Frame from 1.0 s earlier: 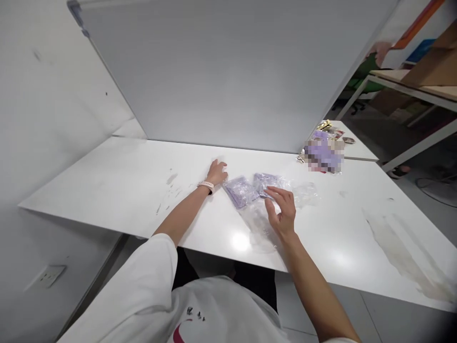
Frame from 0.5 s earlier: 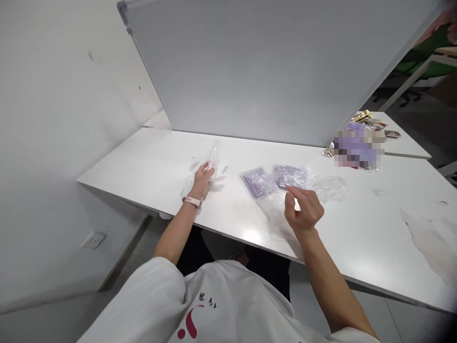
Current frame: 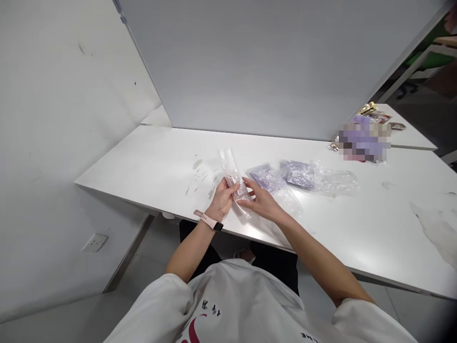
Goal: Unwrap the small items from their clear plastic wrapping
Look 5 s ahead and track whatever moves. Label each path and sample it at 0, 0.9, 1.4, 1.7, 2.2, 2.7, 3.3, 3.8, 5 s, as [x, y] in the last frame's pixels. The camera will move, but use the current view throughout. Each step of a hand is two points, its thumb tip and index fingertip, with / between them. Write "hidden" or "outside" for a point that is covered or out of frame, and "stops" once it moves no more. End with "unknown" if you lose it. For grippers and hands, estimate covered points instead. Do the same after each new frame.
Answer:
small red and white packets: [233, 186] [246, 190] [253, 190] [253, 189] [247, 190] [246, 187] [241, 189] [241, 188] [384, 195]
smooth clear plastic wrapper: [233, 179] [241, 182] [232, 186] [233, 180] [222, 187] [214, 189] [214, 189] [214, 189] [217, 194]
left hand: [241, 183]/[237, 176] [240, 178]/[240, 187] [220, 181]/[215, 189] [209, 176]/[210, 181] [235, 184]/[233, 178] [243, 182]/[245, 179] [242, 190]/[238, 175] [248, 199]/[243, 166] [264, 217]/[270, 197]
right hand: [238, 200]/[240, 177] [252, 175]/[239, 182] [250, 177]/[249, 184] [251, 181]/[248, 181] [251, 188]/[249, 179] unknown

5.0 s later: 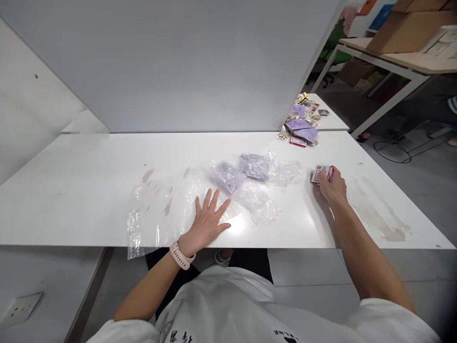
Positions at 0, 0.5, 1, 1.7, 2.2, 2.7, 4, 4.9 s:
small red and white packets: [322, 174] [299, 163] [303, 148] [293, 136] [286, 129] stops
smooth clear plastic wrapper: [175, 210] [130, 176] stops
stack of purple sachets: [254, 166] [254, 166] [254, 166] [254, 166] [254, 166] [242, 168] [236, 203] [238, 186]
crinkled clear plastic wrap: [272, 169] [272, 169] [272, 169] [272, 169] [279, 152] [252, 189] [229, 197] [234, 198]
loose pile of purple sachets: [301, 128] [301, 128] [301, 128] [301, 108] [309, 129] stops
left hand: [228, 223]/[230, 200] [227, 189]/[233, 169] [306, 155]/[292, 130] [303, 125]/[308, 112] [292, 147]/[290, 136] [250, 187]/[265, 191] [243, 195]/[231, 170] [230, 180]/[233, 172]
right hand: [318, 173]/[330, 165] [293, 158]/[318, 147] [312, 136]/[330, 132] [308, 109]/[305, 109] [325, 112]/[320, 111] [256, 167]/[252, 160] [259, 167]/[257, 169] [243, 178]/[245, 170]

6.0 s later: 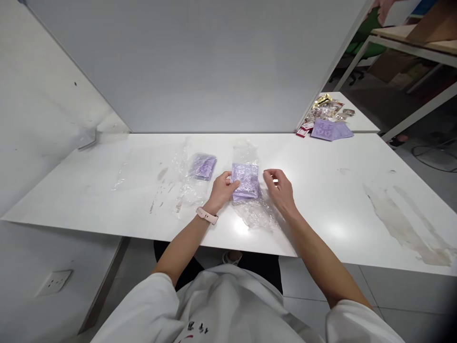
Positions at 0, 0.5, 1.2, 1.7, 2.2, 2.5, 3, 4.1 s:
stack of purple sachets: [246, 182] [248, 184] [239, 192] [243, 194] [239, 196] [306, 169] [345, 168] [332, 128]
crinkled clear plastic wrap: [251, 189] [255, 193] [272, 191] [263, 198] [257, 196] [242, 196] [238, 174] [238, 174]
left hand: [243, 183]/[239, 178] [232, 181]/[229, 173] [223, 193]/[224, 176] [226, 198]/[236, 185] [219, 192]/[223, 177] [198, 185]/[209, 177] [308, 193]/[312, 162] [333, 141]/[335, 119]
right hand: [261, 175]/[262, 173] [282, 165]/[283, 173] [301, 171]/[306, 174] [244, 197]/[244, 181] [238, 196]/[241, 182] [310, 166]/[318, 156] [353, 161]/[374, 162] [351, 122]/[364, 123]

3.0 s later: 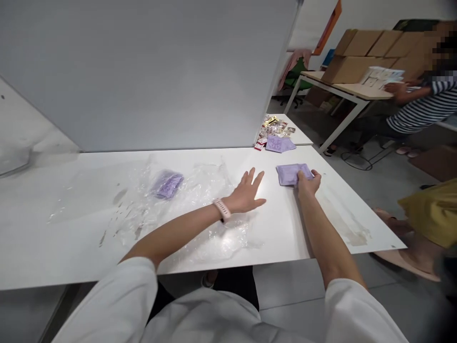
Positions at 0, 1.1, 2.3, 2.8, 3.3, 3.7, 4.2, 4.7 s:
stack of purple sachets: [293, 174] [281, 142] [273, 132] [280, 143] stops
crinkled clear plastic wrap: [214, 214] [214, 214] [214, 214] [214, 214] [206, 215] [168, 260] [24, 221] outside
loose pile of purple sachets: [279, 144] hidden [265, 129] [266, 138] stops
left hand: [264, 200]/[263, 172] [283, 153]/[281, 136] [277, 136]/[283, 131] [183, 192]/[185, 179] [188, 248]/[178, 212] [178, 270]/[181, 231] [71, 204]/[55, 198] [117, 192]/[115, 179]
right hand: [297, 169]/[311, 168] [292, 137]/[302, 138] [289, 131]/[290, 129] [289, 142]/[293, 135] [207, 212]/[209, 198] [157, 279]/[153, 281] [162, 200]/[161, 195] [177, 184]/[185, 170]

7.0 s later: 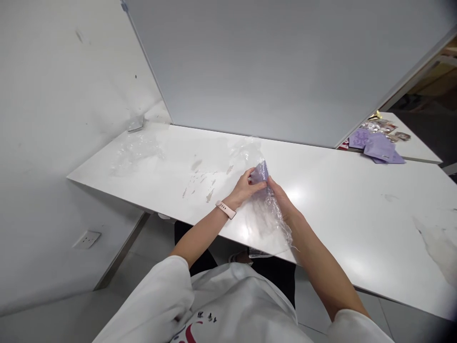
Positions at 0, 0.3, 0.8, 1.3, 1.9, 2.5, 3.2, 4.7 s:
stack of purple sachets: [259, 174] [259, 181] [257, 180] [259, 180] [256, 184] [246, 188] [247, 178] [320, 206]
crinkled clear plastic wrap: [264, 195] [270, 197] [262, 194] [263, 198] [267, 202] [260, 198] [261, 196] [197, 177]
left hand: [267, 182]/[255, 168] [258, 178]/[255, 174] [258, 179]/[257, 180] [257, 179]/[257, 181] [254, 168]/[262, 178] [237, 177]/[233, 165] [245, 186]/[251, 177] [311, 205]/[306, 195]

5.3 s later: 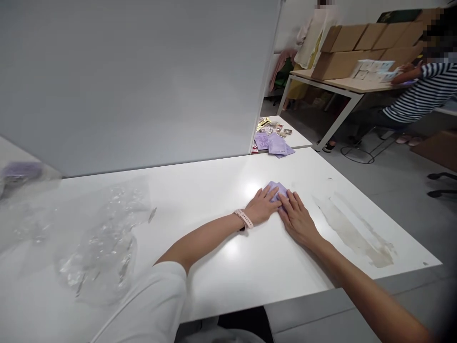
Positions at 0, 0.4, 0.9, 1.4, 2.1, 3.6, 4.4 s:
smooth clear plastic wrapper: [114, 205] [114, 205] [114, 205] [114, 205] [38, 249] [56, 194] [74, 153]
crinkled clear plastic wrap: [29, 224] [29, 224] [29, 224] [29, 224] [29, 224] [71, 215] [82, 158]
stack of purple sachets: [277, 192] [280, 152] [275, 144] [269, 154] hidden hidden hidden
crinkled clear plastic wrap: [100, 255] [100, 255] [100, 255] [100, 255] [8, 292] [3, 238] [19, 171]
left hand: [279, 208]/[284, 199] [274, 161]/[281, 159] [269, 159]/[276, 152] [215, 235]/[222, 214] [57, 281]/outside [13, 227]/[18, 229] outside
right hand: [281, 210]/[280, 192] [277, 162]/[284, 153] [281, 150]/[289, 140] [225, 190]/[225, 172] [69, 260]/[68, 251] [9, 255]/outside outside/[29, 174]

